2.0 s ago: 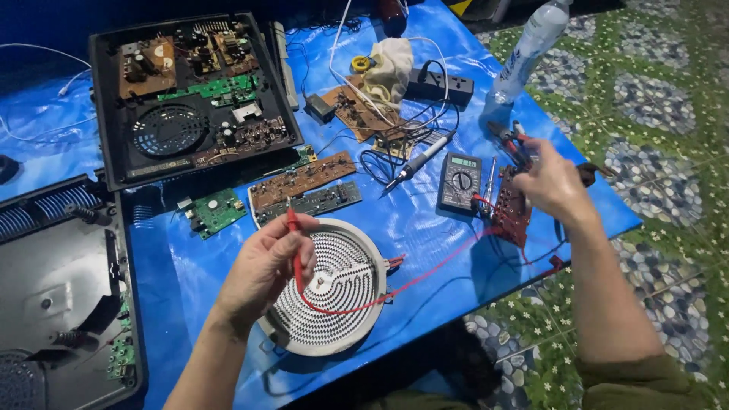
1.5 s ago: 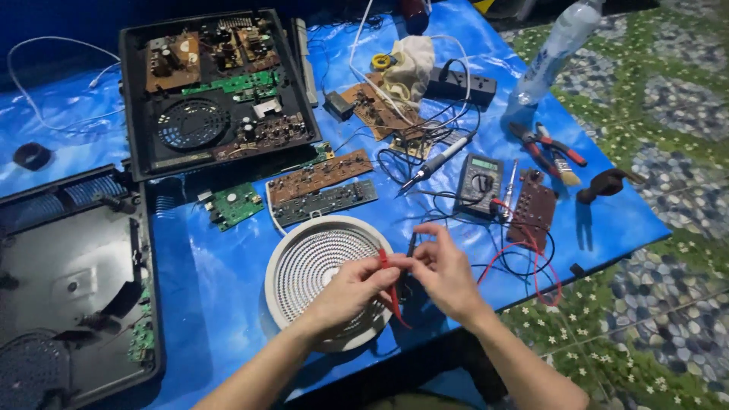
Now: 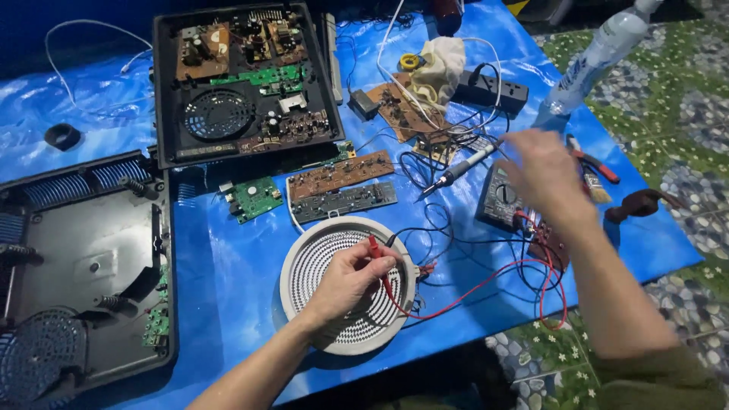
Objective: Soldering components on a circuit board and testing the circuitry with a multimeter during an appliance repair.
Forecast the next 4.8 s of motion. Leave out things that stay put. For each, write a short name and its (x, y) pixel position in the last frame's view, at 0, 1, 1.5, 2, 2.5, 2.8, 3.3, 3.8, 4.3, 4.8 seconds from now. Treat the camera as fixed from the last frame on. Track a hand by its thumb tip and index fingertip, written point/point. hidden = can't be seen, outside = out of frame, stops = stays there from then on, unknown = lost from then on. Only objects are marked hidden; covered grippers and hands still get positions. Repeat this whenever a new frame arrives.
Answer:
red multimeter probe: (377, 255) (326, 226) (338, 247) (380, 187) (384, 213) (338, 230) (492, 76) (507, 75) (523, 74) (440, 141)
black multimeter probe: (383, 247) (335, 214) (337, 247) (321, 224) (325, 213) (306, 226) (281, 222) (239, 211) (206, 208) (226, 207)
left hand: (391, 262)/(398, 263) (344, 234)/(341, 211) (356, 261)/(349, 254) (320, 237)/(334, 233) (313, 220)/(326, 200) (311, 218)/(320, 195) (298, 205)/(300, 185) (260, 193)/(265, 183) (226, 189)/(234, 181) (246, 192)/(254, 199)
right hand: (503, 165)/(504, 141) (513, 396)/(474, 377) (376, 228)/(352, 221) (424, 154)/(406, 159) (381, 193)/(367, 178) (337, 232)/(310, 231) (554, 14)/(519, 34) outside (532, 44)/(521, 40) (463, 117)/(457, 108)

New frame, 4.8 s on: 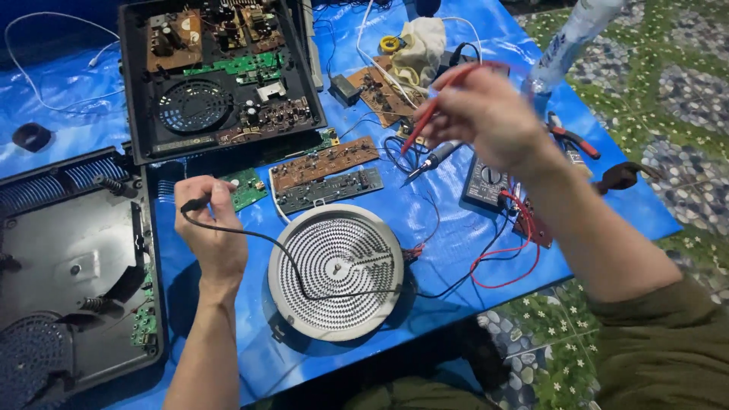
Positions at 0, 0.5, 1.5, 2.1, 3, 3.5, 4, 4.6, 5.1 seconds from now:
red multimeter probe: (420, 123) (385, 259) (292, 187) (359, 193) (397, 153) (368, 158) (351, 159) (347, 163) (346, 169)
black multimeter probe: (199, 203) (237, 193) (273, 202) (300, 204) (258, 198) (266, 191) (267, 184) (268, 185) (271, 189)
left hand: (220, 186)/(229, 193) (256, 186)/(269, 186) (293, 217)/(307, 207) (317, 211)/(334, 199) (279, 190)/(281, 184) (286, 184)/(283, 177) (283, 178)/(279, 174) (283, 180)/(281, 175) (286, 184)/(283, 180)
right hand: (443, 97)/(436, 87) (371, 273)/(365, 265) (468, 266)/(462, 289) (367, 175)/(362, 168) (394, 149)/(387, 147) (353, 159)/(349, 156) (346, 161)/(341, 155) (344, 166)/(336, 159) (343, 174)/(335, 165)

